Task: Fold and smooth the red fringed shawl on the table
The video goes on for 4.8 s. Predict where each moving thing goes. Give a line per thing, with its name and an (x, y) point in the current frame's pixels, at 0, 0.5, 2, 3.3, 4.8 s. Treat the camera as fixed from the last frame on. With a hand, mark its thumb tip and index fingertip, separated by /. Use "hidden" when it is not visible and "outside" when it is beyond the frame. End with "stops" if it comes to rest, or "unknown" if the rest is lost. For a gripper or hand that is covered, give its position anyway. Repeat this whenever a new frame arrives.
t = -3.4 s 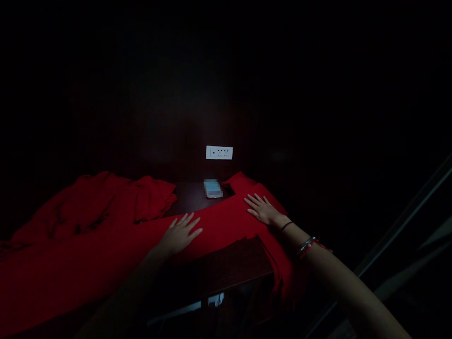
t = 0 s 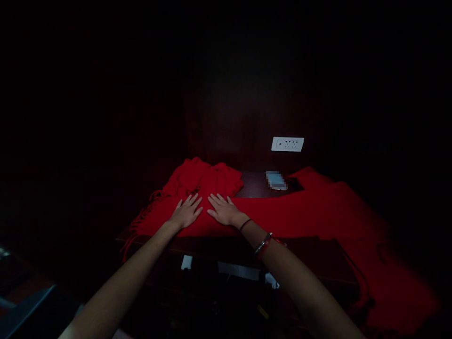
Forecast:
left hand: (200, 209)/(200, 199) (170, 210)/(169, 201) (241, 216)/(241, 205) (231, 229)/(236, 225) (231, 199)/(231, 200)
right hand: (210, 211)/(211, 199) (244, 208)/(247, 198) (304, 204)/(302, 192) (325, 220)/(321, 208) (268, 235)/(264, 234)

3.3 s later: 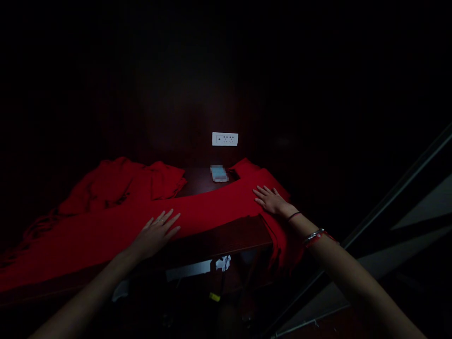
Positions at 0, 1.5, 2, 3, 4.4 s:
red fringed shawl: (169, 218) (167, 218) (171, 215) (252, 181) (235, 189)
left hand: (173, 231)/(180, 224) (173, 199)/(173, 200) (180, 198)/(183, 197) (252, 156)/(253, 153) (213, 185)/(209, 188)
right hand: (255, 200)/(253, 191) (210, 225)/(207, 226) (207, 222)/(202, 221) (283, 182)/(275, 179) (264, 190)/(258, 188)

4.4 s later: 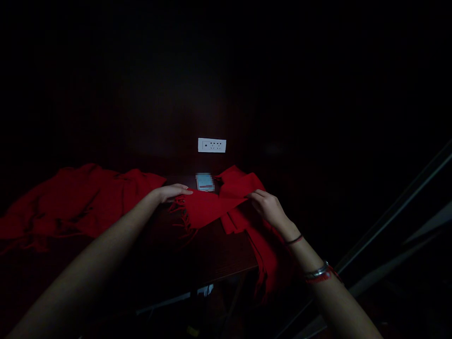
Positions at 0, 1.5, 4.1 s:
red fringed shawl: (215, 205) (215, 212) (174, 222)
left hand: (194, 197)/(191, 199) (186, 210)/(180, 210) unknown
right hand: (250, 203)/(244, 200) (207, 243)/(194, 240) (209, 207)/(218, 190)

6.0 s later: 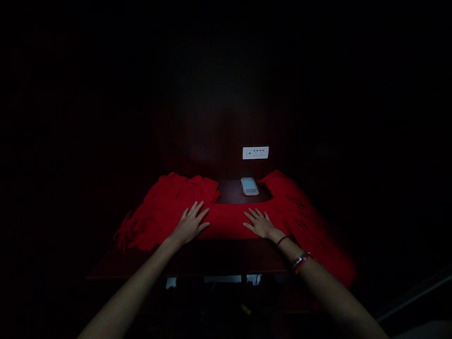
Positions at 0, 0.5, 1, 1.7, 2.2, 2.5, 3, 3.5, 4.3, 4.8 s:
left hand: (209, 222)/(209, 209) (217, 220)/(218, 209) (216, 221)/(217, 214) (227, 232)/(227, 216) (227, 231)/(227, 218) (227, 231)/(227, 218) (223, 225)/(224, 216) (221, 223)/(221, 216) (216, 223)/(217, 214) (220, 225)/(221, 216)
right hand: (243, 224)/(245, 212) (228, 221)/(229, 210) (280, 217)/(278, 208) (253, 229)/(247, 220) (246, 229)/(244, 219) (256, 236)/(250, 225) (267, 228)/(263, 228) (294, 220)/(284, 215) (293, 205)/(297, 196) (314, 186)/(314, 185)

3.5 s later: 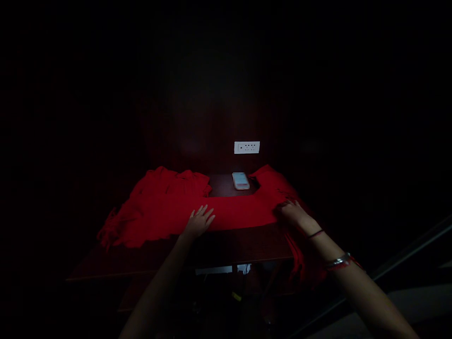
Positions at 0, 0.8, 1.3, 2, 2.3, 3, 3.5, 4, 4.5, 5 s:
left hand: (213, 218)/(213, 211) (208, 218)/(208, 209) (212, 219)/(212, 210) (216, 221)/(216, 210) (212, 223)/(213, 212) (199, 222)/(200, 213) (229, 213)/(226, 204) stops
right hand: (282, 212)/(273, 209) (281, 199)/(285, 190) (301, 181)/(301, 179) (241, 217)/(239, 204) (237, 218)/(235, 208) (269, 197)/(272, 191) (291, 192)/(291, 187) (282, 188)/(283, 186) (287, 183)/(284, 182) (274, 206)/(275, 194)

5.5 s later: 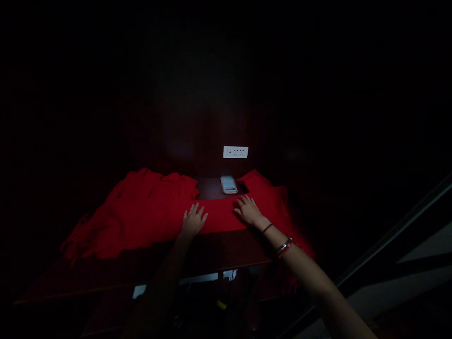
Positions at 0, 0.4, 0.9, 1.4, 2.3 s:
red fringed shawl: (207, 217) (207, 217) (207, 217) (209, 209) (215, 205)
left hand: (207, 214)/(204, 207) (206, 215)/(203, 207) (202, 214)/(198, 207) (213, 221)/(214, 208) (203, 205)/(209, 203)
right hand: (235, 209)/(237, 200) (218, 211)/(218, 204) (225, 229)/(217, 216) (225, 209)/(219, 203) (236, 202)/(229, 199)

